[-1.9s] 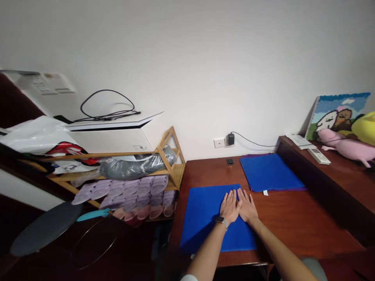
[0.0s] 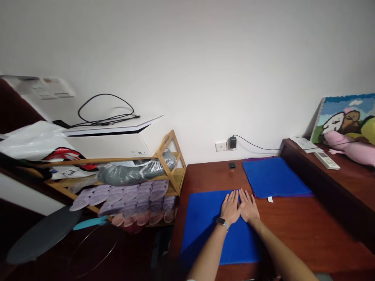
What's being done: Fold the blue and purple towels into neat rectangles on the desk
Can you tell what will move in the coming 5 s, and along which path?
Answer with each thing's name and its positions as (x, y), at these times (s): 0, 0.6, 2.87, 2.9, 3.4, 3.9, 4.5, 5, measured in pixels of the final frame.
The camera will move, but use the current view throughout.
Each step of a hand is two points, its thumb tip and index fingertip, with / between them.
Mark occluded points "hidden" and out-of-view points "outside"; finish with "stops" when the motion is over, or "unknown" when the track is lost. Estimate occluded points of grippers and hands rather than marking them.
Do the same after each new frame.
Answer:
blue towel: (218, 226) (218, 226) (232, 247) (234, 249) (305, 244) (283, 159) (274, 174) (277, 178)
left hand: (241, 202)/(238, 190) (190, 201)/(185, 192) unknown
right hand: (239, 202)/(239, 191) (238, 199)/(241, 190) (308, 277)/(286, 260) (314, 278)/(290, 259) (344, 186)/(332, 182) (321, 162)/(314, 158) (308, 192)/(302, 186) (318, 199)/(311, 195)

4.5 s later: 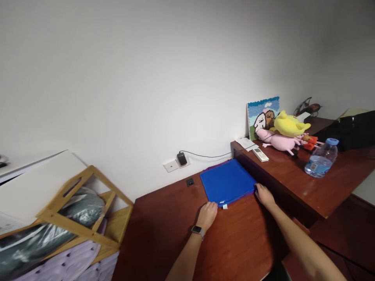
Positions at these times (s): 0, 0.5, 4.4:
left hand: (216, 206)/(218, 208) (216, 215)/(222, 209) outside/(136, 274)
right hand: (258, 190)/(254, 185) (265, 196)/(260, 193) unknown

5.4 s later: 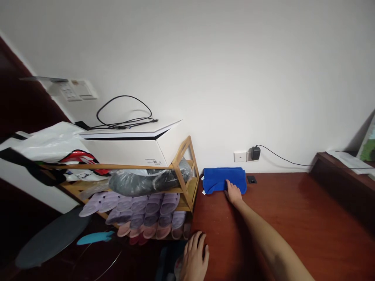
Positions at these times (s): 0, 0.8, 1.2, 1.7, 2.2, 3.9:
blue towel: (224, 180) (234, 251) (248, 279) (237, 256) (237, 251) hidden
blue towel: (224, 175) (226, 186) stops
left hand: (203, 247)/(206, 235) (220, 271)/(226, 260) outside (221, 275)/(219, 268) (220, 275)/(220, 275) (223, 221)/(223, 212)
right hand: (227, 190)/(225, 182) outside outside outside outside unknown

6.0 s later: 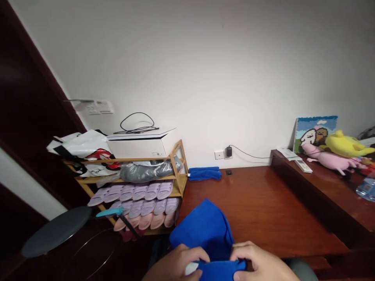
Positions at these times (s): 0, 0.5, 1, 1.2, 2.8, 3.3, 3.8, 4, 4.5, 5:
blue towel: (206, 238) (205, 266) (214, 254) (231, 241) (237, 223) stops
left hand: (200, 274)/(207, 266) (147, 265)/(150, 258) (153, 214)/(150, 220) (160, 203)/(160, 204) unknown
right hand: outside/(232, 273) outside/(263, 277) unknown

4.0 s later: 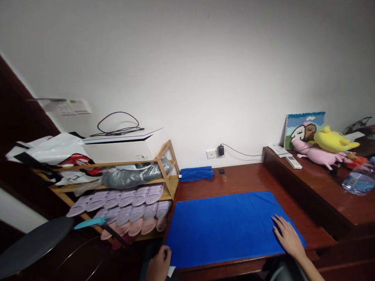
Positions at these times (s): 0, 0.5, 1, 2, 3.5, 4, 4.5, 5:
left hand: (167, 249)/(170, 251) (178, 215)/(181, 212) (184, 212)/(184, 203) (184, 211)/(182, 202) stops
right hand: (274, 227)/(271, 218) (274, 228)/(271, 218) (260, 215)/(259, 209) (254, 197)/(256, 191) (232, 204)/(232, 196) (265, 199)/(268, 192) (224, 198)/(225, 190) (204, 206)/(204, 197)

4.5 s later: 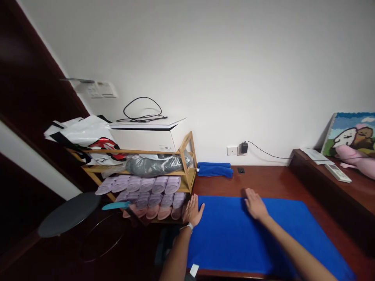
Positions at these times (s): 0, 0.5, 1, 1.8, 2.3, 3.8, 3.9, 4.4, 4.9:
left hand: (203, 204)/(197, 195) (201, 203)/(197, 195) (200, 203)/(196, 194) (201, 202)/(198, 194) (203, 211)/(202, 199) (203, 229)/(205, 216) (205, 237)/(207, 222) (207, 247)/(207, 230) (206, 246)/(206, 229)
right hand: (247, 199)/(247, 190) (224, 204)/(223, 194) (295, 208)/(297, 200) (294, 208)/(297, 199) (251, 208)/(252, 197) (288, 229)/(289, 217) (261, 233)/(260, 218) (243, 244)/(242, 227) (334, 262)/(326, 237)

